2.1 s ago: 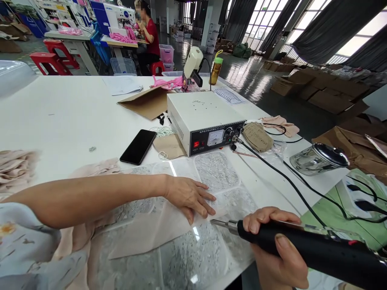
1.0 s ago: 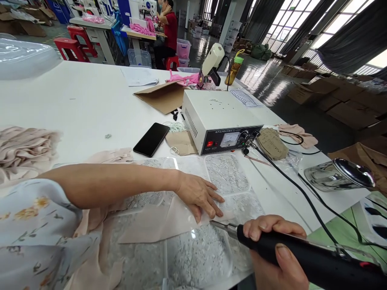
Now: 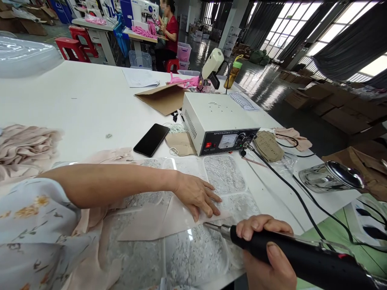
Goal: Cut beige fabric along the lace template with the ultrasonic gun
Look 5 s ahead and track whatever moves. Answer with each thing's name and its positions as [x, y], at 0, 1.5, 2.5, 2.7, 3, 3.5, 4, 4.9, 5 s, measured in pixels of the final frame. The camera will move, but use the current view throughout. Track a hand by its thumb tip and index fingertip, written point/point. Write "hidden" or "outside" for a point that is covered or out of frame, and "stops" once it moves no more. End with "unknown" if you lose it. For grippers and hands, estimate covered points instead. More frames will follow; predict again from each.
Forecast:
black ultrasonic cutting gun: [298, 255] outside outside outside outside outside [337, 289] [338, 286] [340, 286]
beige fabric piece: [161, 221] [186, 231] [184, 233] [183, 230] [185, 225] stops
left hand: [202, 223]/[202, 222] [194, 271]/[208, 259] [216, 257]/[222, 251] [214, 254]/[218, 248] stops
right hand: [276, 240]/[273, 233] [320, 282]/[317, 266] [313, 276]/[310, 262] [317, 277]/[312, 264] [320, 276]/[313, 262] [326, 280]/[317, 263] [317, 271]/[313, 260] [316, 268]/[311, 262] [314, 265]/[309, 261]

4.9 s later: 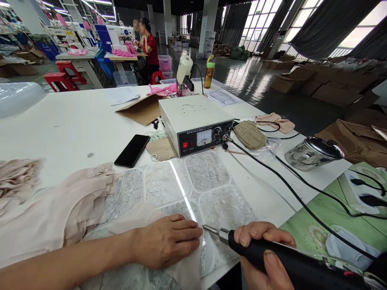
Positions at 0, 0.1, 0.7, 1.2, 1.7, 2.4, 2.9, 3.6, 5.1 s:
black ultrasonic cutting gun: [290, 261] [292, 260] outside [311, 283] [305, 288] outside outside [302, 273] [302, 271]
beige fabric piece: [163, 229] [163, 227] [164, 226] [162, 226] [161, 227] [160, 226] [160, 227] [157, 208] [162, 211]
left hand: [191, 254]/[200, 247] [191, 254]/[200, 246] [190, 249]/[202, 242] [188, 250]/[200, 244] [188, 250]/[199, 244] [185, 256]/[193, 249] [185, 256]/[192, 250] [181, 249]/[192, 246] [179, 268]/[190, 260]
right hand: [271, 247]/[270, 242] [269, 244]/[268, 241] [287, 263]/[285, 252] [276, 256]/[275, 244] [276, 265]/[273, 257] [284, 281]/[278, 275] [273, 286]/[270, 278] [259, 242]/[261, 234] [260, 244]/[261, 232]

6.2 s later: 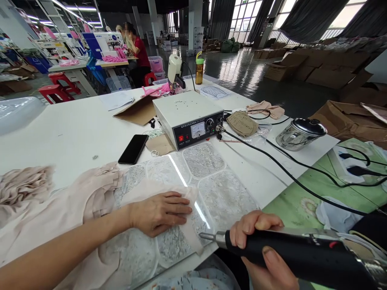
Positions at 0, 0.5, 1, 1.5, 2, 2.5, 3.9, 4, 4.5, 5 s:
black ultrasonic cutting gun: [293, 254] [279, 270] [285, 259] [274, 239] [270, 234] [270, 231] [275, 240] [275, 245] [266, 246] [265, 250]
left hand: [175, 225]/[187, 225] [177, 236]/[190, 231] [177, 241]/[188, 234] [177, 242]/[188, 235] [180, 242]/[191, 234] [180, 239]/[189, 234] [180, 255]/[191, 239] stops
right hand: [269, 242]/[261, 231] [255, 261]/[250, 243] [258, 243]/[253, 232] [246, 225]/[245, 215] [245, 222]/[242, 212] [243, 218]/[241, 210] [253, 229]/[250, 218] [256, 232]/[252, 223] [249, 241]/[244, 231] [243, 240]/[243, 235]

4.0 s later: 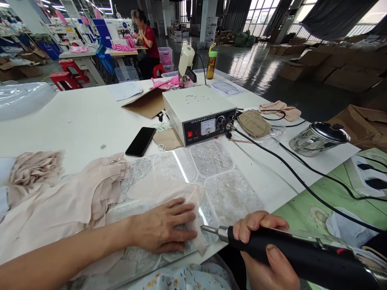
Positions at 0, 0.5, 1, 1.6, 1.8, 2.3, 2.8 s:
black ultrasonic cutting gun: [294, 255] [284, 256] [283, 260] [278, 249] [279, 248] [276, 241] [276, 242]
right hand: [272, 239]/[266, 229] [265, 249]/[259, 236] [258, 246]/[257, 241] [251, 234]/[251, 230] [252, 232]/[251, 226] [247, 224]/[247, 220] [244, 224]/[245, 223]

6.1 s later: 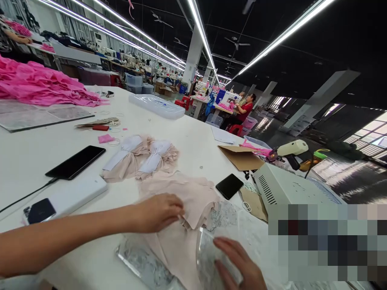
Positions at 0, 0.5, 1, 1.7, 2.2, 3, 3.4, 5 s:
beige fabric piece: [192, 201] [191, 202] [192, 203] [190, 216] [170, 229] [170, 229] hidden hidden
beige fabric piece: hidden hidden hidden [188, 187] [193, 201] [192, 193] [176, 239] hidden
beige fabric piece: hidden hidden hidden hidden hidden hidden [185, 194] [196, 198]
left hand: [177, 216]/[184, 216] [185, 192]/[184, 191] [185, 190]/[185, 196] [185, 216]/[196, 219] [186, 188]/[191, 190] [175, 186]/[182, 190] [148, 242]/[148, 247] [183, 199]/[188, 206]
right hand: [219, 260]/[214, 243] [209, 197]/[210, 197] [212, 197]/[209, 194] [212, 210]/[209, 211] [209, 195]/[206, 192] [220, 204]/[214, 201] [196, 272]/[193, 266] [214, 192]/[211, 193]

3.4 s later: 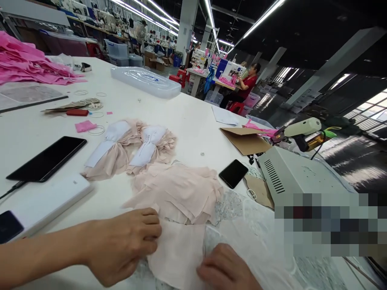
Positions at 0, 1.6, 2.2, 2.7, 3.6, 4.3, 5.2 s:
beige fabric piece: [184, 192] [198, 195] [208, 188] [201, 201] [186, 229] hidden hidden
beige fabric piece: hidden hidden hidden [182, 191] [190, 211] [176, 235] hidden
beige fabric piece: hidden hidden hidden hidden [192, 179] [196, 193] [175, 252]
left hand: [143, 256]/[143, 264] [183, 200]/[189, 207] [192, 182]/[189, 184] unknown
right hand: [202, 284]/[198, 277] [217, 186]/[214, 187] [233, 183]/[230, 185] unknown

